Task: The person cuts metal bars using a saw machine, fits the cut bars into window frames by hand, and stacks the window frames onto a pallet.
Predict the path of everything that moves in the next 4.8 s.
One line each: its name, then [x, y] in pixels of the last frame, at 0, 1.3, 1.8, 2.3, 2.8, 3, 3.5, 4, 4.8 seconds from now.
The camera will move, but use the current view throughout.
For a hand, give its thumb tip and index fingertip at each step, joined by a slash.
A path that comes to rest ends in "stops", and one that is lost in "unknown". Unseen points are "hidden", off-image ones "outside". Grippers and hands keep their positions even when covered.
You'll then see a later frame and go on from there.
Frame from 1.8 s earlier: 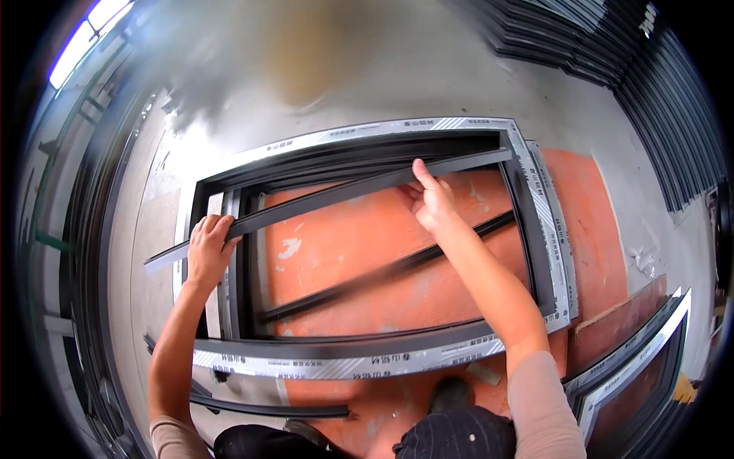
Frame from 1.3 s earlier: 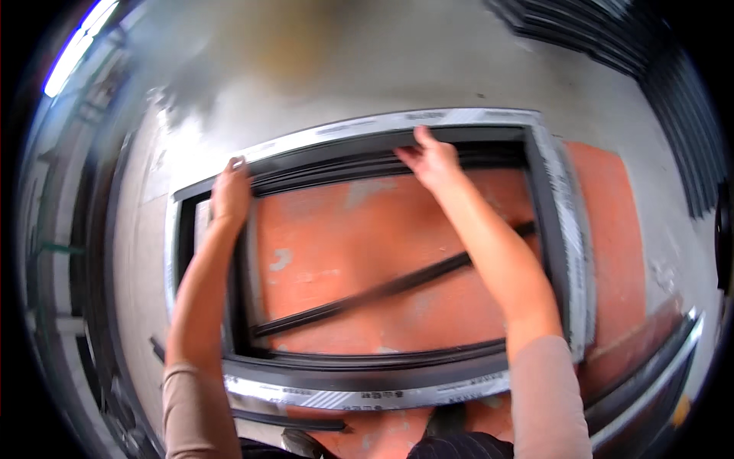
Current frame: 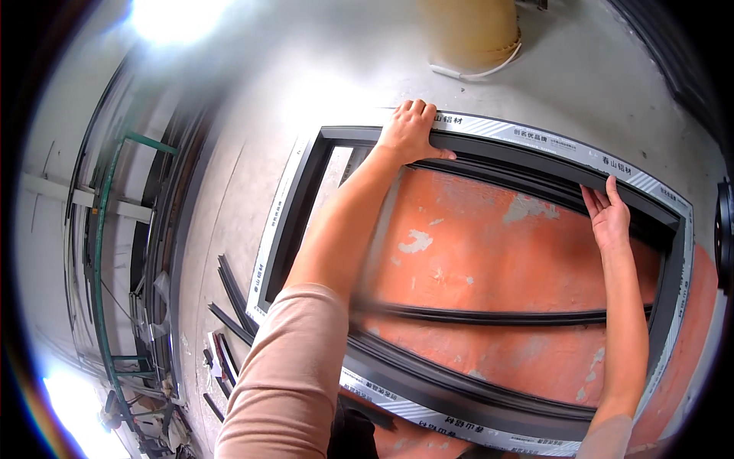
dark window frame with white protective tape: [487, 270] [487, 270] [487, 270] [487, 270] [487, 270] [487, 270] [487, 270] [409, 304] [412, 345]
long dark metal bar: [510, 155] [531, 163] [560, 169] [573, 173] [569, 171] [563, 167] [544, 167] hidden hidden
left hand: [450, 157]/[429, 113] [437, 148]/[425, 107] [536, 145]/[519, 128] [531, 143]/[521, 121] [556, 146]/[544, 135] [553, 141]/[541, 133] [556, 204]/[544, 165] [282, 251]/[257, 240] [240, 296]/[247, 302]
right hand: [609, 175]/[599, 176] [647, 197]/[644, 205] [642, 190]/[639, 203] [671, 210]/[665, 217] [672, 210]/[661, 213] [669, 206]/[657, 213] [611, 231]/[609, 244] [445, 442]/[457, 396] outside/[445, 443]

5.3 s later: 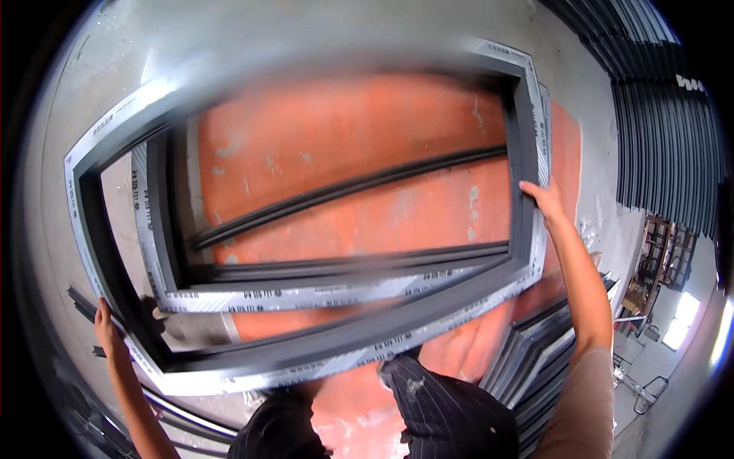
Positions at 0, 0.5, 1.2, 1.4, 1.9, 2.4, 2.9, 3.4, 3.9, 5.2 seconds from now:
dark window frame with white protective tape: [310, 212] [355, 250] [363, 295] [365, 293] [436, 294] [522, 285] [580, 260] [597, 256] [613, 264] [530, 120]
dark window frame with white protective tape: [344, 178] [344, 178] [344, 178] [344, 178] [344, 178] [344, 178] [344, 178] [344, 178] [344, 178] [294, 107]
left hand: [100, 300]/[110, 299] [77, 305]/[83, 301] [97, 316]/[106, 309] [93, 332]/[99, 325] [141, 341]/[153, 338] [293, 396]/[300, 392] [450, 350]/[445, 351] [469, 245]/[447, 262] [481, 240]/[456, 259] [227, 171]/[216, 144]
right hand: [521, 184]/[532, 177] [567, 222]/[573, 217] [552, 291]/[565, 283] [559, 272]/[572, 266] [573, 291]/[594, 287] [505, 421]/[515, 395] [479, 393]/[516, 351] [476, 392]/[500, 376] [472, 393]/[495, 375] [365, 156]/[354, 119]

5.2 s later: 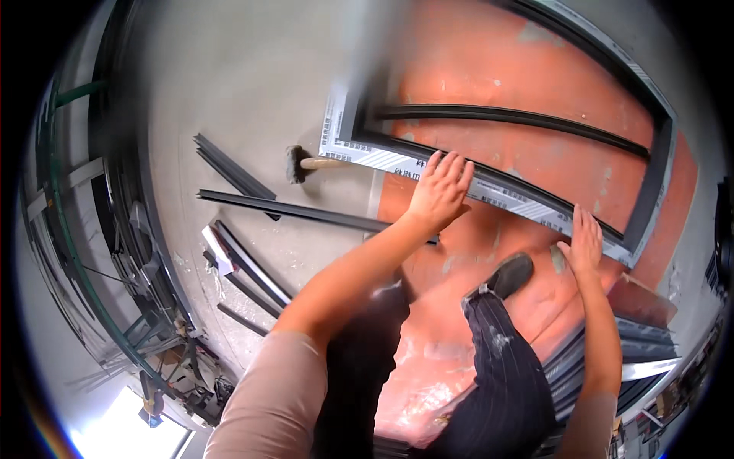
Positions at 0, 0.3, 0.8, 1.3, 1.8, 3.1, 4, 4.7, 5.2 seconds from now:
dark window frame with white protective tape: [516, 115] [505, 110] [477, 92] [466, 94] [479, 94] stops
long dark metal bar: [522, 117] [522, 117] [522, 117] [474, 101] [473, 186] [538, 265] [357, 272] [279, 332] [278, 348]
long dark metal bar: [315, 215] [315, 215] [315, 215] [315, 215] [315, 215] [315, 215] [315, 215] [325, 246] [323, 257]
left hand: [465, 207]/[466, 175] [458, 192]/[462, 178] [361, 172]/[371, 148] [356, 164]/[349, 140] [442, 169]/[439, 144] [416, 189]/[404, 176] [349, 237]/[321, 226] [293, 322]/[284, 331] [312, 249]/[325, 246]
right hand: [565, 247]/[578, 214] [568, 239]/[567, 215] [499, 216]/[496, 193] [546, 107]/[547, 93] [543, 200]/[549, 184] [513, 234]/[516, 225] [506, 276]/[509, 262] [436, 286]/[429, 268] [420, 297]/[420, 284]

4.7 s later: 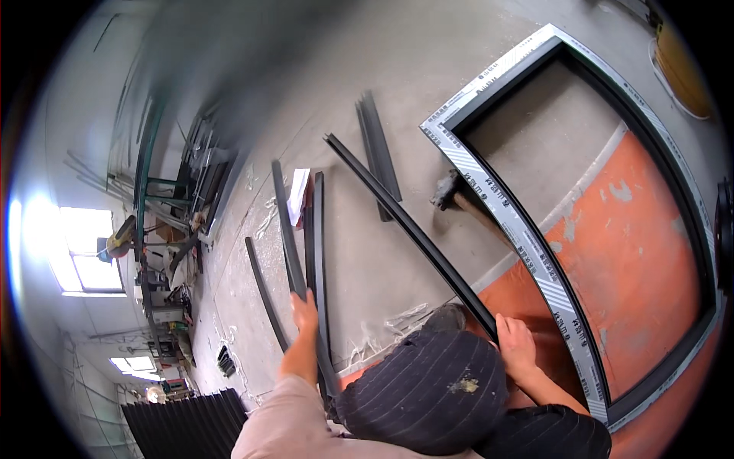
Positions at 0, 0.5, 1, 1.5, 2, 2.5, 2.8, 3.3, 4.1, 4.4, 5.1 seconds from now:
dark window frame with white protective tape: [596, 212] [596, 212] [596, 212] [596, 212] [596, 212] [596, 212] [596, 212] [596, 212] [585, 223] [580, 228] [575, 237]
long dark metal bar: [298, 281] [308, 257] stops
long dark metal bar: [419, 235] [416, 239] [537, 187] [554, 263] [549, 271] [578, 268] [563, 280] [564, 279] [575, 288] [575, 288] hidden
left hand: [309, 291]/[292, 293] [401, 231]/[406, 243] [560, 222]/[554, 197] [546, 278]/[549, 251] [546, 255]/[540, 235] [559, 229]/[549, 208] [549, 241]/[538, 220] [520, 254]/[548, 218] [522, 231]/[547, 218] [521, 236]/[544, 215] [525, 230]/[539, 219]
right hand: [491, 343]/[500, 318] [480, 338]/[485, 328] [611, 314]/[634, 289] [599, 385]/[614, 370] [597, 361]/[609, 348] [619, 327]/[624, 329] [603, 342]/[608, 342] [600, 345]/[598, 331] [522, 391]/[528, 383] [517, 390]/[523, 385] [511, 399]/[517, 393]

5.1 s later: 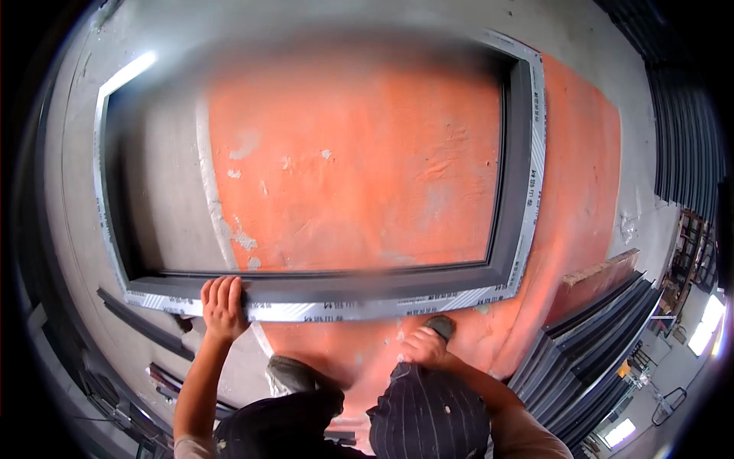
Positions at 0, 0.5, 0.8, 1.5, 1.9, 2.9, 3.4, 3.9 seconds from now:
dark window frame with white protective tape: [321, 172] [318, 165] [328, 180] [369, 290] [355, 293] [481, 331] [522, 288] [608, 367]
left hand: [241, 296]/[237, 278] [241, 293]/[240, 274] [241, 348]/[237, 318] outside unknown
right hand: [405, 355]/[404, 346] [400, 345]/[401, 342] [546, 258]/[580, 239] [580, 436]/[603, 406] outside unknown

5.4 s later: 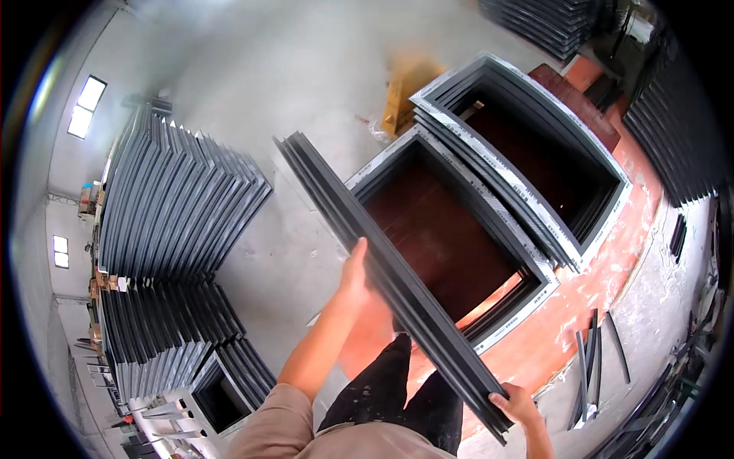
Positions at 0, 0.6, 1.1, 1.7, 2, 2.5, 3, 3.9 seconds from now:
dark window frame with white protective tape: [396, 287] [453, 241] [447, 242] [450, 251] [443, 247] [447, 248] [437, 245] [437, 245]
left hand: [361, 237]/[377, 242] [457, 226]/[454, 240] [420, 317]/[415, 331] [410, 310]/[400, 313] [402, 310]/[393, 316] [411, 308]/[402, 313] [387, 315]/[387, 318] [293, 342]/[297, 347]
right hand: [489, 397]/[498, 395] [551, 300]/[562, 273] [546, 271]/[558, 257] [528, 336]/[533, 343] [524, 325]/[527, 338] [530, 315]/[552, 317] [516, 331]/[531, 337] [462, 396]/[462, 399]

